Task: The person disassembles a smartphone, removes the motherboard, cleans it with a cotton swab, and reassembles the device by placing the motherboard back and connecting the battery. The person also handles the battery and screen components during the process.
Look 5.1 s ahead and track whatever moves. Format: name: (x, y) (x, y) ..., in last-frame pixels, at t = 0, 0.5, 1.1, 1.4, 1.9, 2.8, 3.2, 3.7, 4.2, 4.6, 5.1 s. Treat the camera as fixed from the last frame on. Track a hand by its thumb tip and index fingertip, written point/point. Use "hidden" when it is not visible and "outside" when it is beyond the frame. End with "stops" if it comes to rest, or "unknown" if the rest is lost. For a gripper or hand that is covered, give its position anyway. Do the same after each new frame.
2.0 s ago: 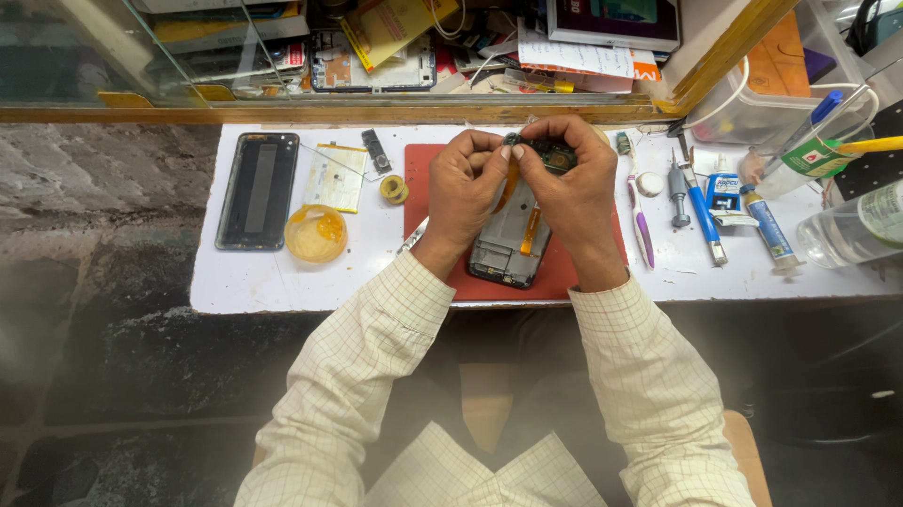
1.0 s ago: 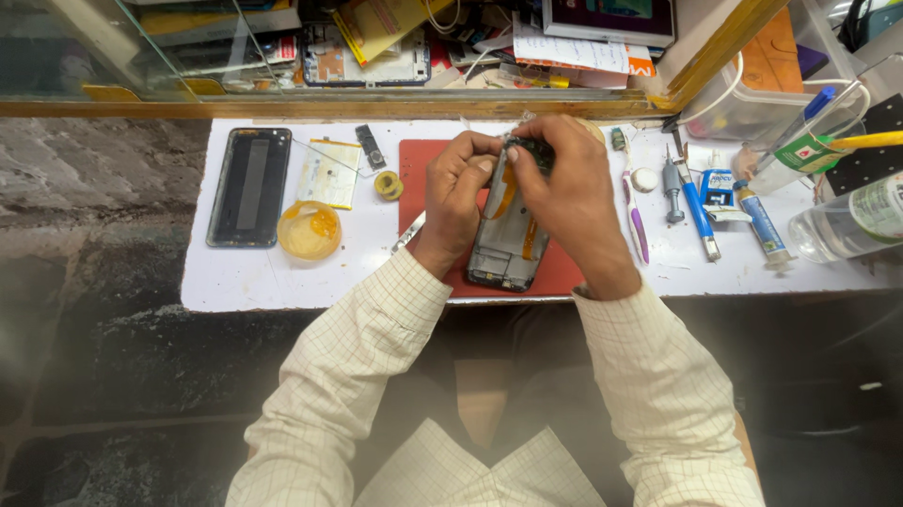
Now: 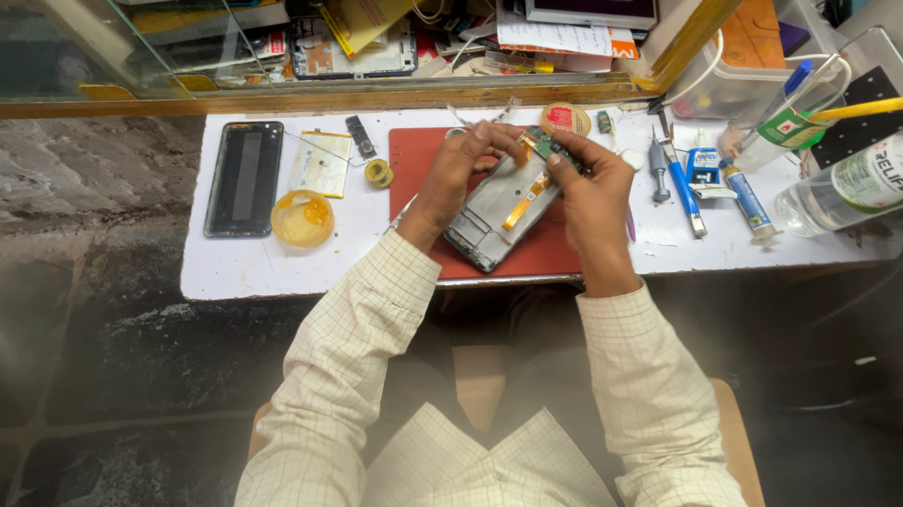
open smartphone chassis: (509, 201) (508, 227) (500, 229) (495, 230) (483, 217) (477, 220) (477, 220) (477, 220) (477, 220) (477, 220) (486, 218)
silver phone battery with yellow edges: (320, 163) (320, 163) (320, 163) (320, 163) (320, 163) (323, 154) (308, 149) (308, 109) (365, 92) (570, 206) (602, 194)
left hand: (480, 133)/(514, 156) (535, 182)/(525, 148) (512, 279)/(496, 237) (497, 275)/(485, 237) (485, 259)/(481, 225) (344, 190)/(283, 139) (309, 156)/(269, 121) (306, 122)/(266, 79) (364, 112)/(345, 86) (556, 219)/(554, 195) (487, 254)/(471, 204)
right hand: (550, 159)/(553, 137) (548, 190)/(561, 187) (563, 193)/(561, 195) (560, 197)/(558, 202) (554, 198)/(557, 212) (554, 198)/(552, 199) (552, 198)/(552, 200) (551, 196)/(551, 200) (564, 197)/(561, 199) (569, 217)/(557, 198) (638, 209)/(587, 169)

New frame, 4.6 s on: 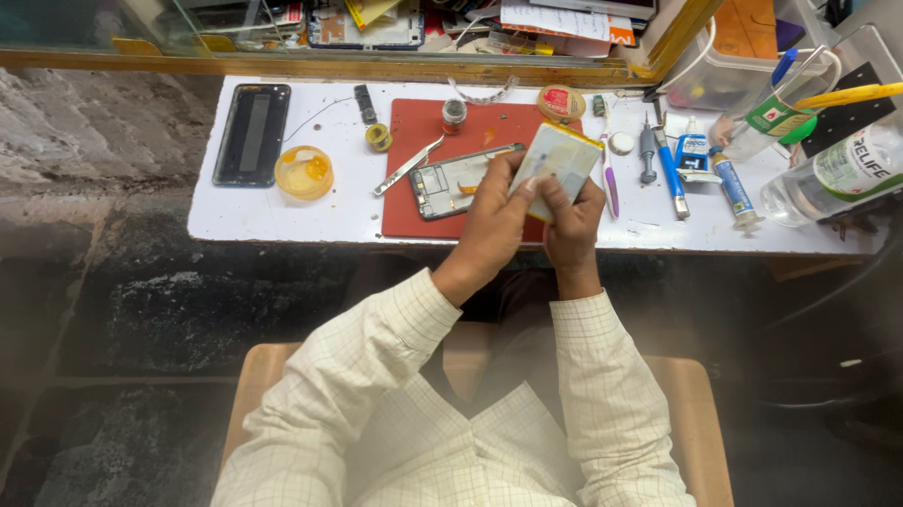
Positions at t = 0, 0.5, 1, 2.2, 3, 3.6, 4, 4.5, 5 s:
open smartphone chassis: (466, 183) (478, 180) (465, 179) (459, 184) (471, 180) (487, 187) stops
silver phone battery with yellow edges: (556, 170) (588, 160) (508, 162) (462, 179) (477, 178) (494, 186) stops
left hand: (539, 176)/(540, 156) (476, 212)/(464, 163) (463, 208)/(446, 177) (455, 218)/(407, 157) (454, 217)/(416, 146) (472, 180)/(454, 177) (474, 179)/(458, 172) (474, 177)/(453, 161) (473, 178)/(447, 155)
right hand: (553, 176)/(544, 163) (615, 169)/(573, 134) (505, 200)/(492, 143) (473, 197)/(453, 171) (478, 211)/(482, 115) (533, 167)/(552, 131) (530, 174)/(539, 153) (542, 175)/(542, 154) (572, 180)/(559, 145)

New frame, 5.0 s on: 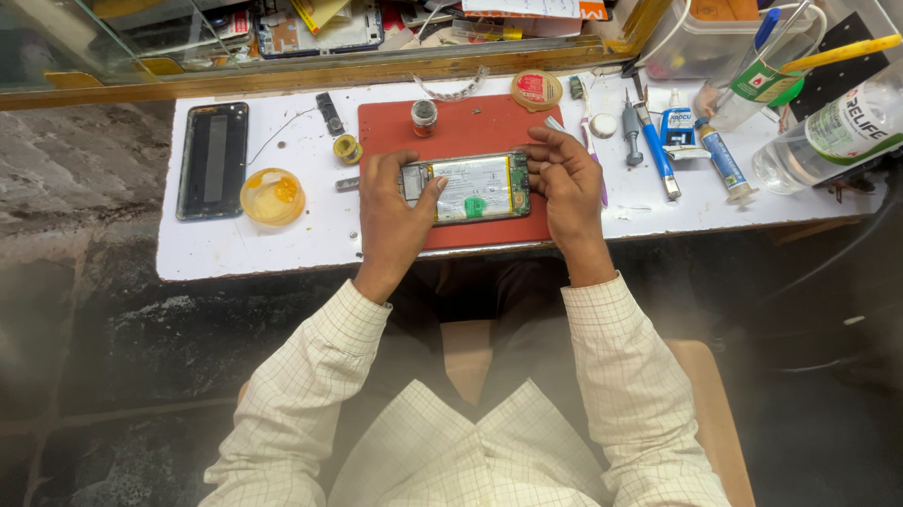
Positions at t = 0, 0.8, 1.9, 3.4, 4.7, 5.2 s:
thin antenna cable: (281, 128) (281, 128) (284, 124) hidden (391, 190) (456, 198)
metal tweezers: (350, 183) (350, 183) (350, 183) (336, 165) (299, 158) (299, 158)
left hand: (444, 180)/(414, 159) (446, 185)/(418, 161) (270, 153)/(251, 152) (164, 148)/(172, 161) (352, 199)/(334, 184) (347, 192)/(385, 200)
right hand: (548, 170)/(531, 133) (537, 174)/(528, 134) (514, 170)/(503, 146) (371, 149)/(357, 153) (397, 202)/(388, 197) (469, 209)/(478, 207)

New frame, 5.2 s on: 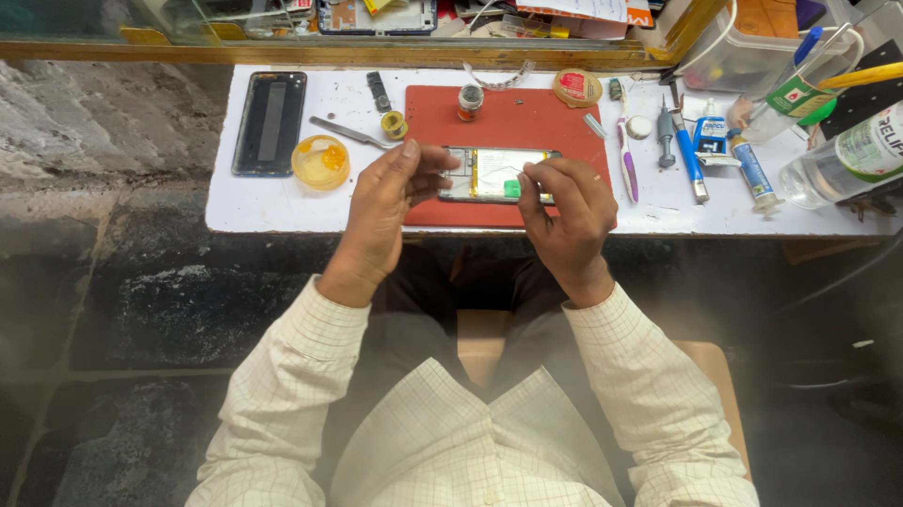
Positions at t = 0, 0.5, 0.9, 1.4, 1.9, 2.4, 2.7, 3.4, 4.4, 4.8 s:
thin antenna cable: (502, 169) (547, 174) (564, 155) (538, 145) (538, 133) (546, 129) (544, 129) (540, 128) (534, 127) (532, 127)
left hand: (410, 146)/(442, 160) (540, 163)/(533, 171) (559, 151)/(546, 152) (541, 145)/(531, 140) (547, 134)/(534, 133) (554, 132)/(548, 131) (554, 130)/(550, 127) (555, 132)/(552, 125) (550, 135)/(545, 129) (549, 135)/(547, 130)
right hand: (523, 172)/(533, 169) (553, 177)/(560, 176) (575, 158)/(586, 156) (543, 199)/(580, 153) (537, 199)/(564, 158) (536, 198)/(568, 159) (537, 198)/(567, 157) (550, 168)/(558, 144) stops

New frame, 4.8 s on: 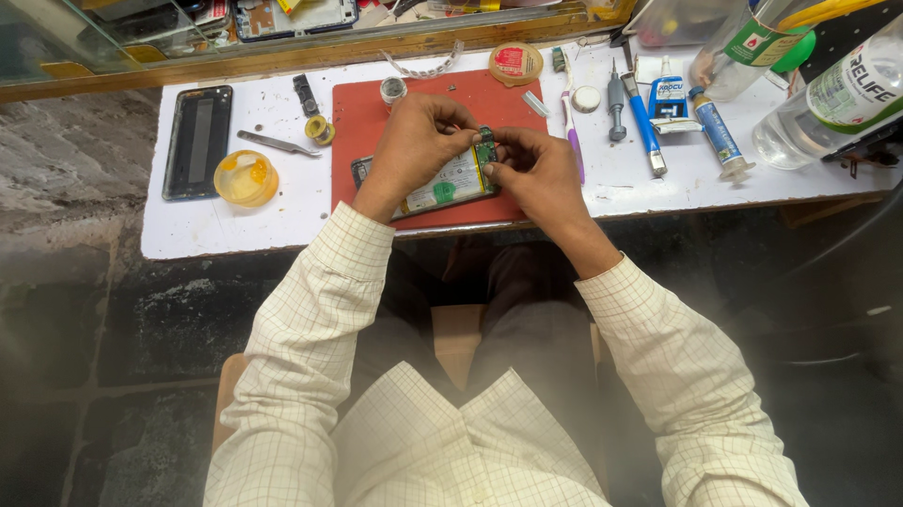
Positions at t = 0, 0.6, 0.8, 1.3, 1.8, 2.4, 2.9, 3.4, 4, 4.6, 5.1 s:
silver phone battery with yellow edges: (450, 180) (451, 184) (453, 184) (453, 185) (453, 187) (455, 188) (461, 190) stops

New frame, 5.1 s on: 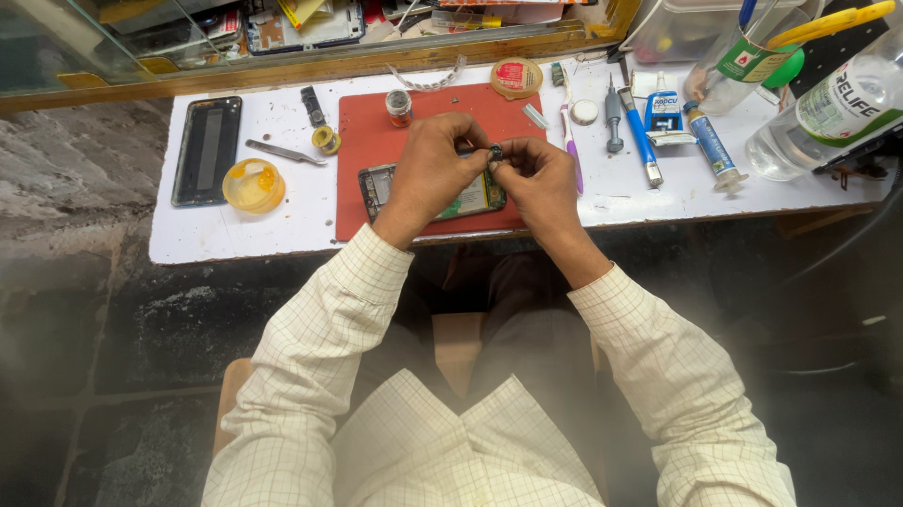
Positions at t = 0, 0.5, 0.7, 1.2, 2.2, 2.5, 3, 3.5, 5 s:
silver phone battery with yellow edges: (464, 197) (464, 196) (456, 191) (456, 190) (468, 192) (469, 191) (471, 190) (464, 187) (446, 183)
left hand: (487, 153)/(483, 149) (487, 152)/(484, 147) (475, 148)/(475, 132) (467, 148)/(464, 143) (468, 164)/(465, 154) (469, 166)/(464, 156) (468, 169)/(463, 156) (463, 169)/(461, 155) (417, 204)/(407, 160)
right hand: (495, 165)/(495, 152) (494, 162)/(493, 154) (494, 162)/(494, 151) (491, 164)/(494, 146) (490, 173)/(486, 144) (492, 176)/(485, 144) (494, 178)/(483, 142) (476, 190)/(479, 140) (466, 217)/(480, 147)

